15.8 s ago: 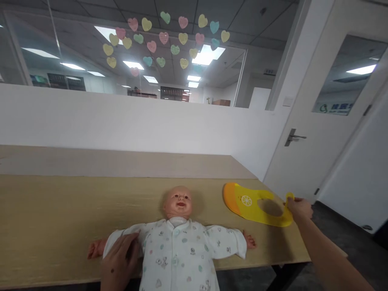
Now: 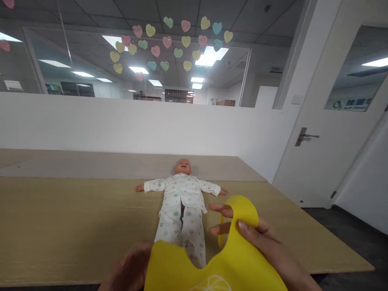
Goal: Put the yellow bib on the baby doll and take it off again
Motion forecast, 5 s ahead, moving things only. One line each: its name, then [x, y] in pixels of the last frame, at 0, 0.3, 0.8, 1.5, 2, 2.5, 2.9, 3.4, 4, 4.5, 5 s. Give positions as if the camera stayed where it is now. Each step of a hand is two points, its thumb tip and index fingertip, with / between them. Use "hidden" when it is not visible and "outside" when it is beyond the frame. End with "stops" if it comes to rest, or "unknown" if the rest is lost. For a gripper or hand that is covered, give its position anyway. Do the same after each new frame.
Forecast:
yellow bib with orange pocket: [213, 271] [189, 218] [186, 179] [183, 188] [184, 191] stops
baby doll in white pajamas: [182, 198] [182, 198] [182, 198] [182, 198] [181, 166] stops
left hand: [136, 252]/[162, 251] [165, 192]/[168, 193] [174, 162]/[174, 164] [176, 170]/[176, 174] [173, 169]/[178, 169] [172, 169]/[179, 168] [172, 168]/[178, 168] [176, 171]/[178, 171] [177, 173]/[179, 170] [175, 172]/[172, 166] [175, 172]/[174, 168]
right hand: [238, 221]/[223, 214] [216, 177]/[207, 170] [198, 156]/[196, 152] [192, 171]/[192, 170] [192, 171]/[190, 171] unknown

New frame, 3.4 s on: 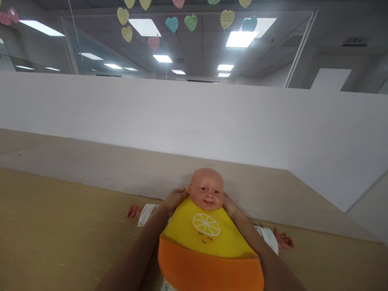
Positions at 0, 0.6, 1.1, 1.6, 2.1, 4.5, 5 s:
baby doll in white pajamas: [206, 248] [208, 251] [208, 252] [208, 253] [209, 254] [210, 257] [210, 258]
left hand: [194, 195]/[197, 193] [195, 199]/[198, 192] [191, 197]/[187, 181] [191, 196]/[190, 187] [188, 187]/[188, 185] [187, 190]/[188, 184] [184, 187]/[189, 190]

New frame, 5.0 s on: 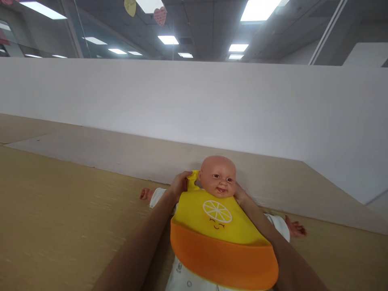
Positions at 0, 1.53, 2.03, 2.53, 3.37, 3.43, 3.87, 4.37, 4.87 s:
yellow bib with orange pocket: [219, 229] [220, 228] [220, 229] [219, 229] [219, 228] [219, 229] [217, 228] [212, 224] [207, 218]
baby doll in white pajamas: [216, 240] [217, 240] [217, 240] [216, 239] [217, 234] [217, 235] [214, 236] [211, 231] [207, 228]
left hand: [193, 174]/[197, 177] [194, 176]/[197, 178] [196, 177]/[200, 176] [192, 178]/[195, 175] [193, 177]/[194, 177] [194, 177]/[194, 177] [198, 180]/[201, 177] [200, 174]/[198, 181] [197, 176]/[196, 181]

